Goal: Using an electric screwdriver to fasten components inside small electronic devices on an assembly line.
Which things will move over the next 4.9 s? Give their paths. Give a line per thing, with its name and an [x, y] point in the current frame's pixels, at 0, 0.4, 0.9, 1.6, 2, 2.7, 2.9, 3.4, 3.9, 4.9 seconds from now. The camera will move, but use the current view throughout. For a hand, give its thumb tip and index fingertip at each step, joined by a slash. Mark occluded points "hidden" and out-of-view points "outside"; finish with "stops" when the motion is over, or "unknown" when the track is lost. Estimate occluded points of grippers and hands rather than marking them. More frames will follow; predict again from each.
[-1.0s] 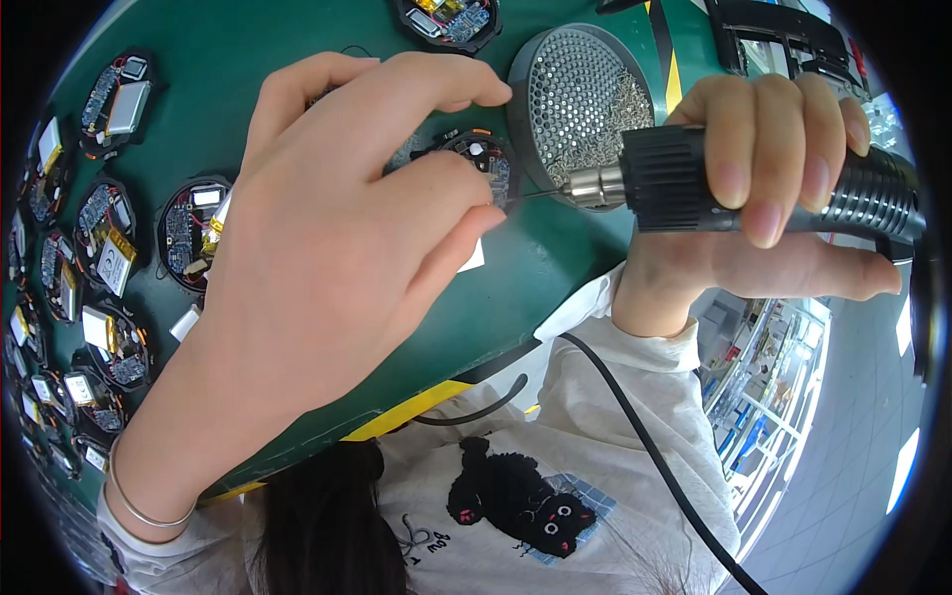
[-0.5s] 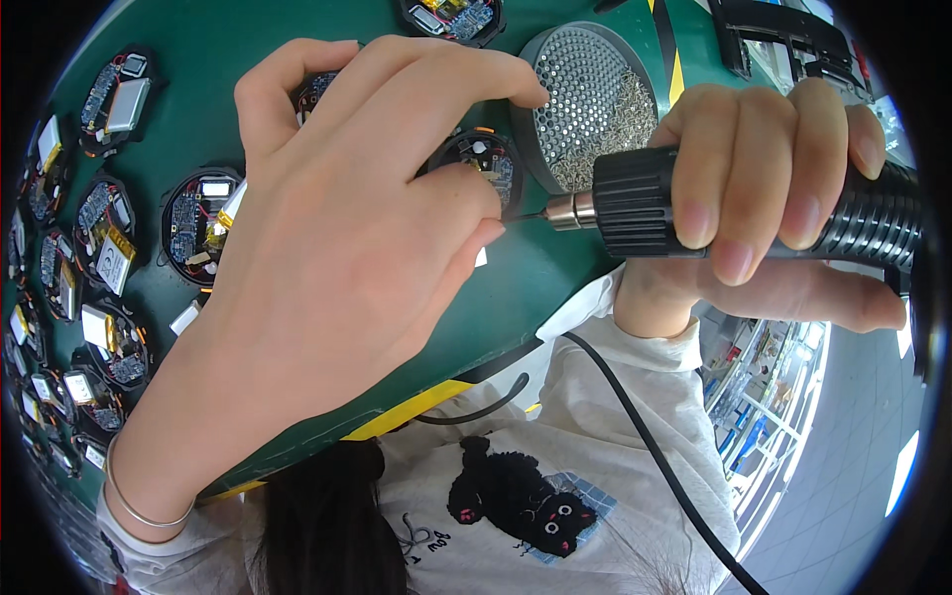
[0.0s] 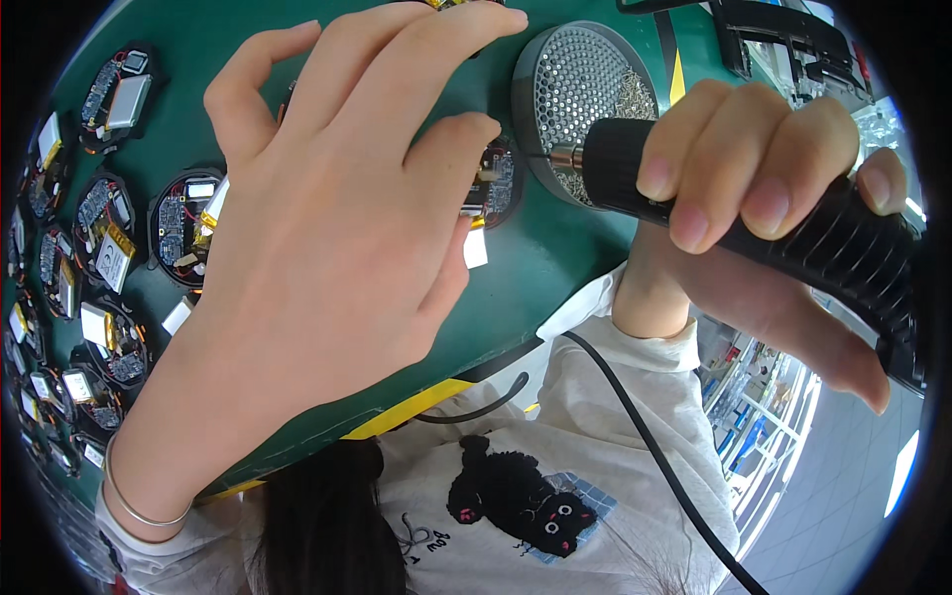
black electric screwdriver: [721, 193] [721, 194] [720, 195] [697, 185] [721, 162] [745, 137] [738, 127] [727, 138] hidden hidden
round black device with silver battery: [476, 178] [476, 180] [476, 183] [468, 183] [474, 180] [420, 270] stops
round black device with yellow-taped battery: [329, 104] [329, 104] [329, 104] [329, 104] [329, 104] [329, 104] [355, 186] [443, 182] stops
left hand: [419, 206]/[464, 145] [399, 209]/[470, 136] [419, 220]/[473, 137] [426, 211]/[481, 134] [418, 214]/[466, 143] [344, 245]/[349, 128] [330, 247]/[342, 169] [419, 245]/[460, 161] [422, 253]/[453, 173] [424, 251]/[449, 170]

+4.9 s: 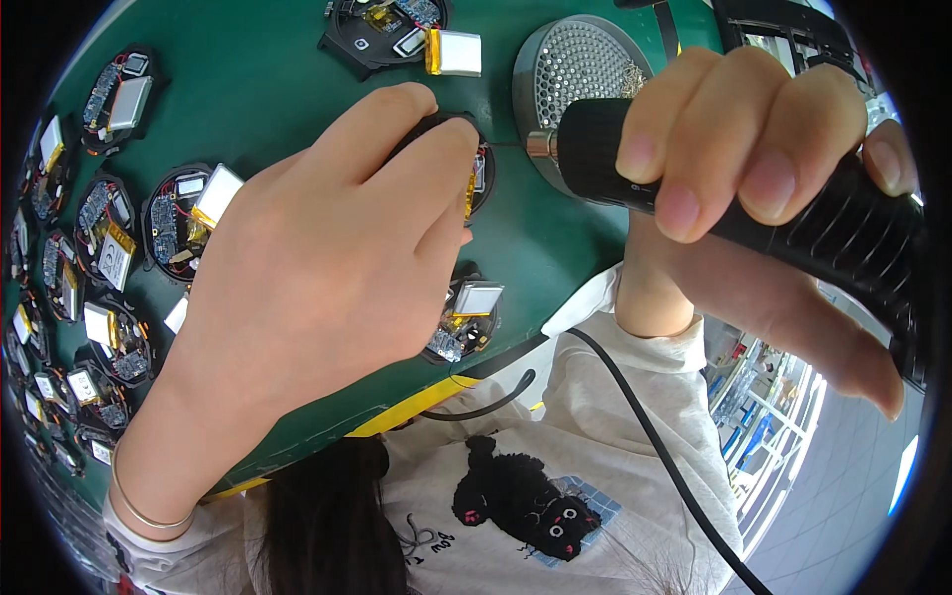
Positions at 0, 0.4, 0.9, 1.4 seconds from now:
round black device with yellow-taped battery: [443, 170] [441, 168] [441, 167] [423, 170]

